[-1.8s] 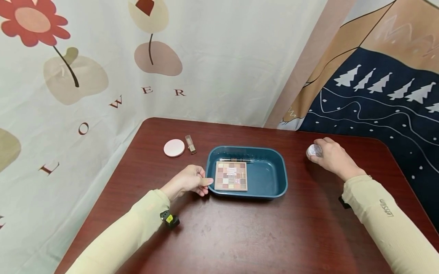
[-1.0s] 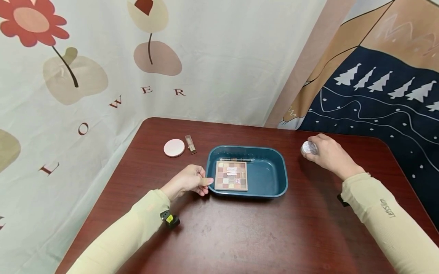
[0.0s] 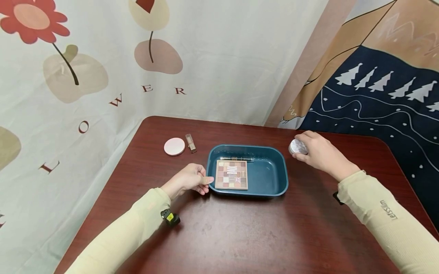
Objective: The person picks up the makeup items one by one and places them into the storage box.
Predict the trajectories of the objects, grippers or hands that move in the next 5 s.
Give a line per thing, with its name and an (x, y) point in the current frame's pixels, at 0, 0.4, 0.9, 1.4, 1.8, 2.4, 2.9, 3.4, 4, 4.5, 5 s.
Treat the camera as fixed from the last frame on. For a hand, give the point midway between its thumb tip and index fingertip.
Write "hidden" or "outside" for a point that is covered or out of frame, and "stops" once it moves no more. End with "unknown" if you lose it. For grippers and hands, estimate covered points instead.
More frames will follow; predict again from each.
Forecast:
small round white-lidded jar: (298, 148) (292, 150) (285, 154) (278, 158) (274, 160) (267, 164) (262, 164) (257, 163) (254, 164) stops
right hand: (290, 147) (284, 149) (276, 154) (269, 158) (265, 161) (257, 165) (252, 165) (248, 164) (245, 165) stops

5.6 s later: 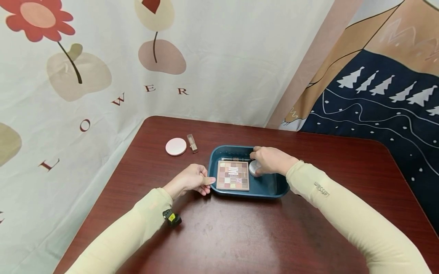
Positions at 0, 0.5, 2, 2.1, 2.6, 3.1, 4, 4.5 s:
right hand: (248, 168) (256, 162) (281, 176) (281, 177) (280, 183) stops

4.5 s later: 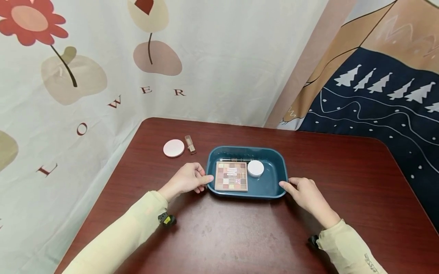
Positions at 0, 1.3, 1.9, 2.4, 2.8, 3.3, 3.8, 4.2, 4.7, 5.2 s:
small beige foundation tube: (190, 145) (190, 145) (191, 143) (192, 141) (193, 140) (193, 139) (194, 139) (195, 138) (199, 137) (206, 138)
left hand: (202, 179) (185, 153) (186, 149) (186, 144) (185, 142) (185, 140) (185, 139) (186, 138) (191, 135) (200, 135)

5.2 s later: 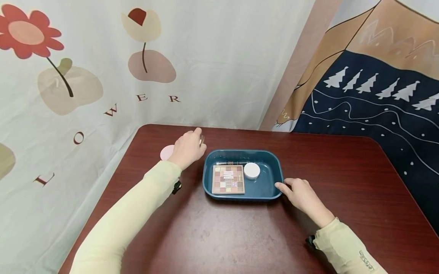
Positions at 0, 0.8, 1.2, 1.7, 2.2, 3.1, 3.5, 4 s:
small beige foundation tube: (202, 142) (223, 149) (231, 154) (239, 160) (247, 165) (256, 174) (259, 181) (262, 186)
left hand: (196, 139) (216, 148) (224, 154) (232, 161) (240, 165) (252, 173) (257, 178) (261, 185)

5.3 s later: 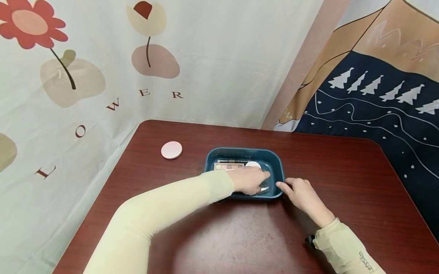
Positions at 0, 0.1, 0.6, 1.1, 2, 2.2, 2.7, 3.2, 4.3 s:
left hand: (260, 183) (259, 183) (252, 181) (248, 180) (235, 175) (232, 174) (224, 166) (216, 157) (202, 152)

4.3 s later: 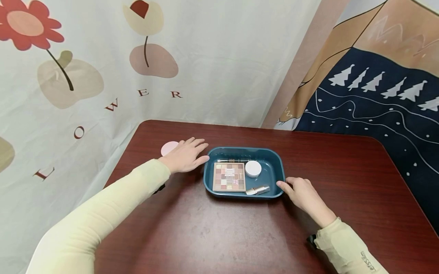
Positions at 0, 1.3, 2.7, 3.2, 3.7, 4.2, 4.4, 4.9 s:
left hand: (201, 151) (184, 149) (176, 151) (176, 151) (175, 150) (175, 148) (175, 147) (178, 143)

